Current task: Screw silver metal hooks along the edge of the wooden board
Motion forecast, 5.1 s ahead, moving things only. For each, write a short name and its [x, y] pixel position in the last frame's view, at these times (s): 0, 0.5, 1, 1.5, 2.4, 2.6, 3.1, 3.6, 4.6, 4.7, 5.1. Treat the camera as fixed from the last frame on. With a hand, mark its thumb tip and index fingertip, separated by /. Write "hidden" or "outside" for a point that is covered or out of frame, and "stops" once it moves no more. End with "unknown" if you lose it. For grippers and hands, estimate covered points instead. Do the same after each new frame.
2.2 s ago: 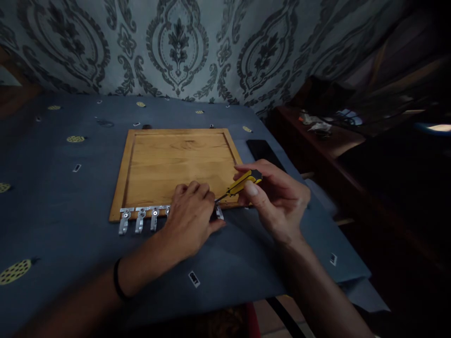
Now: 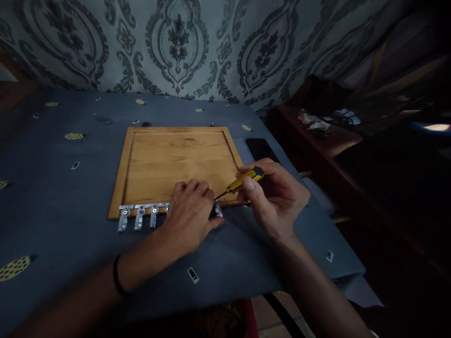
yellow and black screwdriver: [241, 182] [243, 184] [243, 185] [244, 187] [242, 186] [242, 186] [242, 188] [238, 181] [230, 192] stops
right hand: [237, 178]/[239, 176] [232, 178]/[235, 178] [235, 180]/[233, 167] [230, 187]/[232, 185] [234, 185]/[230, 186] [234, 184]/[231, 187] [235, 191]/[229, 190] [223, 163]/[226, 182] [267, 135]/[253, 185] [270, 133]/[253, 184] [281, 129]/[255, 186]

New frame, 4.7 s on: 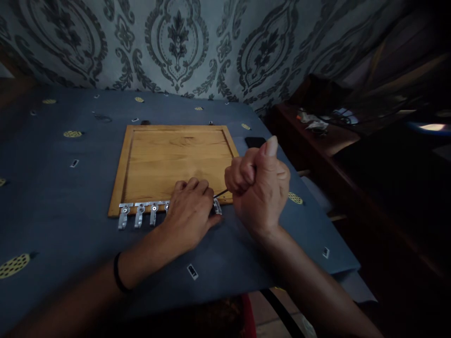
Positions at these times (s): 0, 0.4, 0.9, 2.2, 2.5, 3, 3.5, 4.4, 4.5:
yellow and black screwdriver: [230, 190] [231, 190] [244, 188] [242, 178] [236, 183] [236, 180] [240, 185] [248, 188] [245, 187]
right hand: [271, 131]/[253, 181] [281, 127]/[254, 184] [305, 135]/[276, 190] [276, 140]/[253, 180] [256, 172]/[227, 176] [239, 176]/[234, 172] [236, 178]/[253, 180] [251, 175]/[266, 181] [249, 175]/[258, 172]

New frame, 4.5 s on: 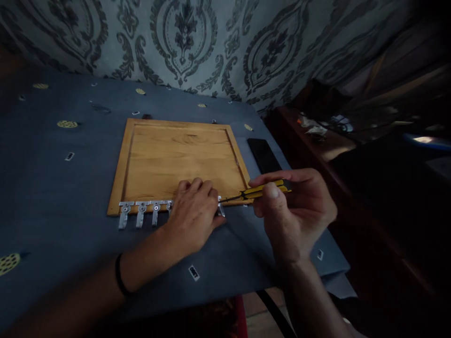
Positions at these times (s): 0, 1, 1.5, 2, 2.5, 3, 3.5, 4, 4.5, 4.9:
yellow and black screwdriver: [257, 192] [255, 191] [269, 195] [260, 194] [254, 186] [253, 189] [253, 190] [249, 190] [253, 192] [280, 189]
right hand: [263, 180]/[271, 177] [259, 189]/[255, 179] [291, 179]/[290, 187] [271, 180]/[273, 186] [263, 177]/[261, 172] [254, 184]/[247, 174] [251, 181]/[254, 176] [238, 180]/[255, 187] [255, 182]/[255, 178] [303, 172]/[289, 173]

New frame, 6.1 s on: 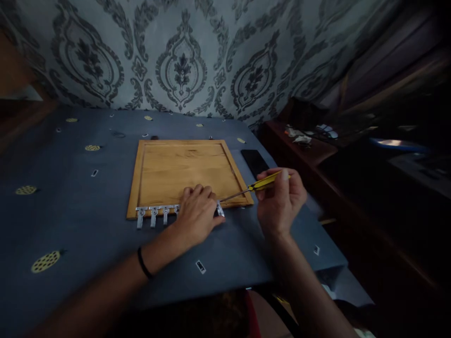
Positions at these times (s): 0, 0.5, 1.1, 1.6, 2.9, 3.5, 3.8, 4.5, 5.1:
yellow and black screwdriver: [258, 185] [252, 186] [249, 187] [236, 183] [245, 184] [242, 184] [242, 186] [249, 184] [242, 187]
right hand: [284, 169]/[269, 175] [269, 172]/[259, 177] [262, 177]/[254, 178] [231, 182]/[230, 180] [247, 179]/[244, 180] [237, 184]/[232, 180] [228, 189]/[234, 188] [244, 178]/[244, 183] [232, 185]/[235, 189]

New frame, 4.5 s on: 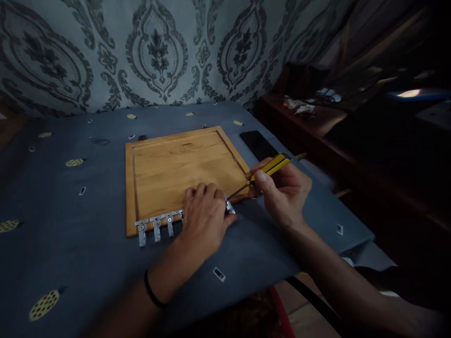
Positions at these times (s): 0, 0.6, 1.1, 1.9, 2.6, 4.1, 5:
yellow and black screwdriver: [260, 176] [252, 181] [253, 182] [258, 178] [254, 181] stops
right hand: [254, 171]/[253, 175] [240, 181]/[244, 183] [243, 185]/[240, 184] [254, 173]/[250, 175] [249, 181]/[243, 179] [245, 179]/[242, 182] [243, 182]/[238, 184]

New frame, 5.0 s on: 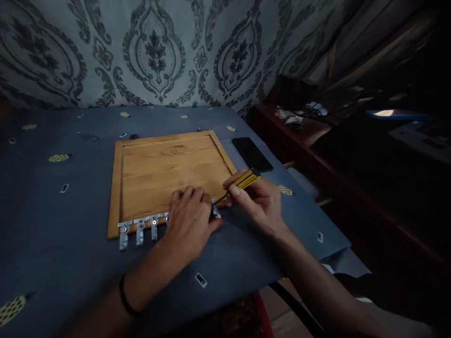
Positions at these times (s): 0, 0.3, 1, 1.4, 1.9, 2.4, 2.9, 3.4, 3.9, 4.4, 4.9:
yellow and black screwdriver: [237, 186] [236, 186] [248, 182] [238, 185] [237, 186] [236, 188] [258, 177] [239, 181] [236, 183] [236, 185] [251, 183]
right hand: [227, 186]/[223, 188] [223, 188]/[223, 191] [241, 178]/[236, 181] [230, 182]/[227, 184] [227, 185]/[229, 191] [225, 193]/[227, 195] [253, 176]/[244, 175] [230, 181]/[231, 179] [223, 184]/[224, 183] [222, 188]/[224, 187] [239, 181]/[237, 180]

